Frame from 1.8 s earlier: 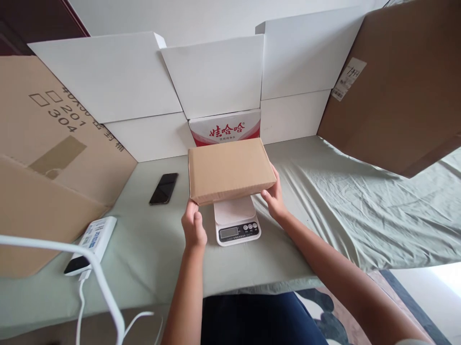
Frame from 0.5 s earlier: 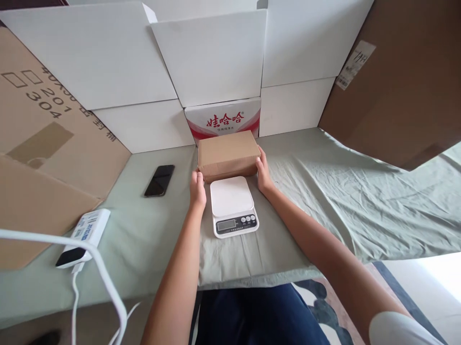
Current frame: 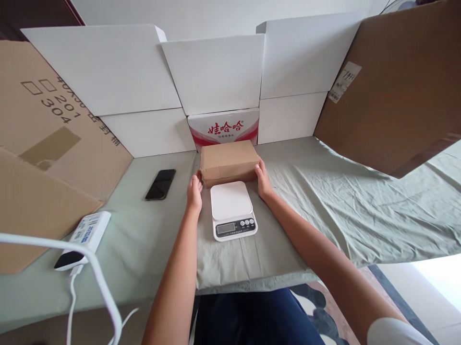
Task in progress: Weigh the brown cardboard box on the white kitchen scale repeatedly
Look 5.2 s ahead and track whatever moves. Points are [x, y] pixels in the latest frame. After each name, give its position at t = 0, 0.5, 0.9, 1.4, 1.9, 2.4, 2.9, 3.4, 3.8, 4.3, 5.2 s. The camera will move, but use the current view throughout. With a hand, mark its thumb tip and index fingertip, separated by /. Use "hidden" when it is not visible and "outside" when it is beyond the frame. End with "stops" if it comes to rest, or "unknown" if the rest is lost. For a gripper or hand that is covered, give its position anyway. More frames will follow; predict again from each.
small brown cardboard box: [229, 163] [231, 160] [229, 184] [229, 174] [227, 161] [226, 164] [228, 182] [228, 181] [229, 161] stops
right hand: [257, 165]/[255, 155] [267, 178]/[267, 156] [270, 196]/[267, 177] [271, 182]/[266, 164] [256, 162]/[253, 153] [254, 164]/[250, 154] [271, 191]/[265, 176] [274, 185]/[266, 169] [261, 159]/[255, 149] [263, 162]/[258, 157] [263, 160]/[270, 173]

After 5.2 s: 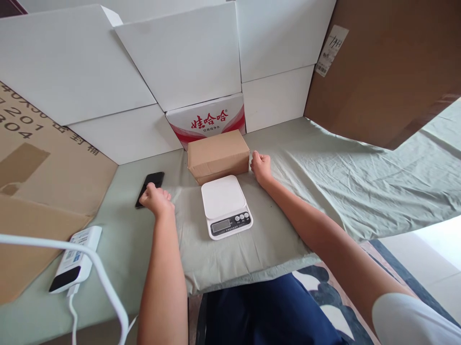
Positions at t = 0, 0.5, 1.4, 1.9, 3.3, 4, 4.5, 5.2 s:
small brown cardboard box: [218, 156] [218, 156] [218, 178] [218, 176] [211, 153] [216, 179] [219, 179] [214, 158]
left hand: [156, 182]/[148, 194] [164, 174]/[181, 174] [175, 226]/[189, 199] [174, 218]/[187, 196] [184, 178]/[190, 170] [180, 223]/[185, 200] [185, 220]/[189, 201] [180, 176]/[188, 169]
right hand: [252, 150]/[261, 162] [256, 148]/[251, 150] [254, 188]/[256, 160] [255, 182]/[255, 156] [237, 163]/[239, 144] [253, 189]/[252, 167] [259, 183]/[254, 165] [238, 157]/[239, 146]

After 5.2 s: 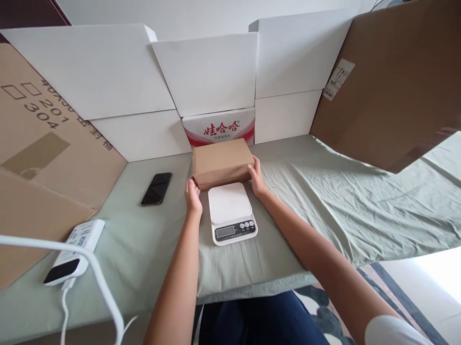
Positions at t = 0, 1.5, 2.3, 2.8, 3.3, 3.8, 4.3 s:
small brown cardboard box: [223, 164] [227, 180] [225, 184] [220, 155] [225, 164] [223, 164] [228, 182]
left hand: [189, 178]/[197, 172] [183, 216]/[192, 200] [177, 214]/[191, 199] [175, 179]/[190, 172] [187, 179]/[193, 174] [198, 179]/[200, 172] [196, 221]/[193, 197]
right hand: [248, 165]/[248, 156] [262, 195]/[263, 179] [269, 190]/[263, 172] [248, 170]/[252, 151] [247, 176]/[249, 159] [242, 176]/[248, 153] [261, 199]/[265, 173]

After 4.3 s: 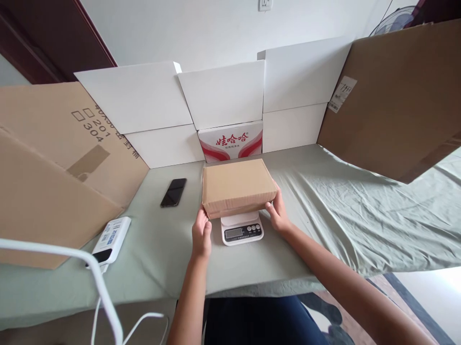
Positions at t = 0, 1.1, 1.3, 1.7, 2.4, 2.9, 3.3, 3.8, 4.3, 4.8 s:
small brown cardboard box: [238, 188] [233, 169] [234, 173] [234, 173] [235, 183] [237, 188] [237, 182] [233, 168] stops
left hand: [209, 221]/[207, 200] [207, 184]/[210, 179] [193, 186]/[194, 180] [194, 185]/[201, 179] [199, 215]/[204, 199] [201, 214]/[203, 202] unknown
right hand: [267, 204]/[271, 181] [254, 175]/[257, 161] [262, 174]/[266, 162] [258, 179]/[260, 165] [264, 205]/[270, 180] [268, 203]/[273, 182] [264, 197]/[270, 172] [252, 179]/[256, 160] [264, 173]/[272, 156] [251, 180]/[257, 161]

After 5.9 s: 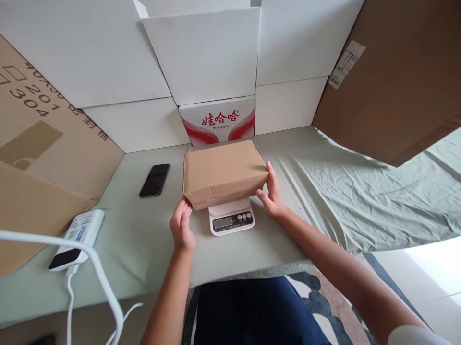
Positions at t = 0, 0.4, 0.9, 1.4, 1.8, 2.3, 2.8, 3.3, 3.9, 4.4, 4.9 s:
small brown cardboard box: [224, 173] [225, 174] [225, 174] [225, 175] [225, 174] [225, 175] [225, 158] [224, 153] stops
left hand: [185, 210]/[188, 193] [165, 211]/[167, 191] [183, 208]/[189, 194] [182, 209]/[188, 195] [179, 210]/[179, 192] [179, 208]/[183, 192] [179, 192]/[186, 178] [190, 170]/[196, 163] [167, 170]/[173, 163] [185, 167]/[195, 164] [188, 181]/[191, 170]
right hand: [257, 192]/[264, 163] [271, 182]/[279, 156] [264, 183]/[263, 160] [265, 182]/[262, 161] [268, 181]/[267, 158] [268, 180]/[263, 158] [264, 171]/[266, 142] [242, 162]/[252, 141] [258, 154]/[266, 140] [243, 166]/[248, 144] [248, 175]/[257, 146]

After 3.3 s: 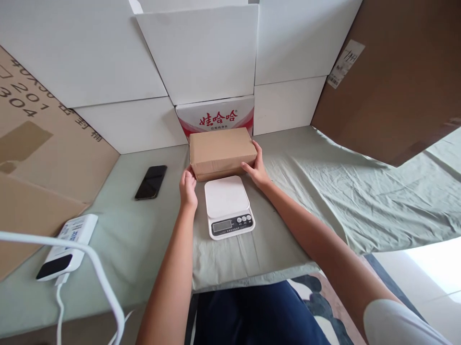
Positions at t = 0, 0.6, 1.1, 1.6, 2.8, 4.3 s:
small brown cardboard box: [223, 153] [222, 156] [221, 155] [222, 153] [227, 178] [227, 178]
left hand: [187, 171]/[193, 164] [163, 171]/[169, 164] [182, 168]/[192, 165] [185, 183]/[188, 171] [187, 216]/[190, 198] [180, 216]/[182, 197]
right hand: [241, 163]/[251, 140] [257, 154]/[265, 139] [242, 167]/[247, 144] [248, 176]/[256, 146] [257, 195]/[262, 166] [268, 189]/[268, 162]

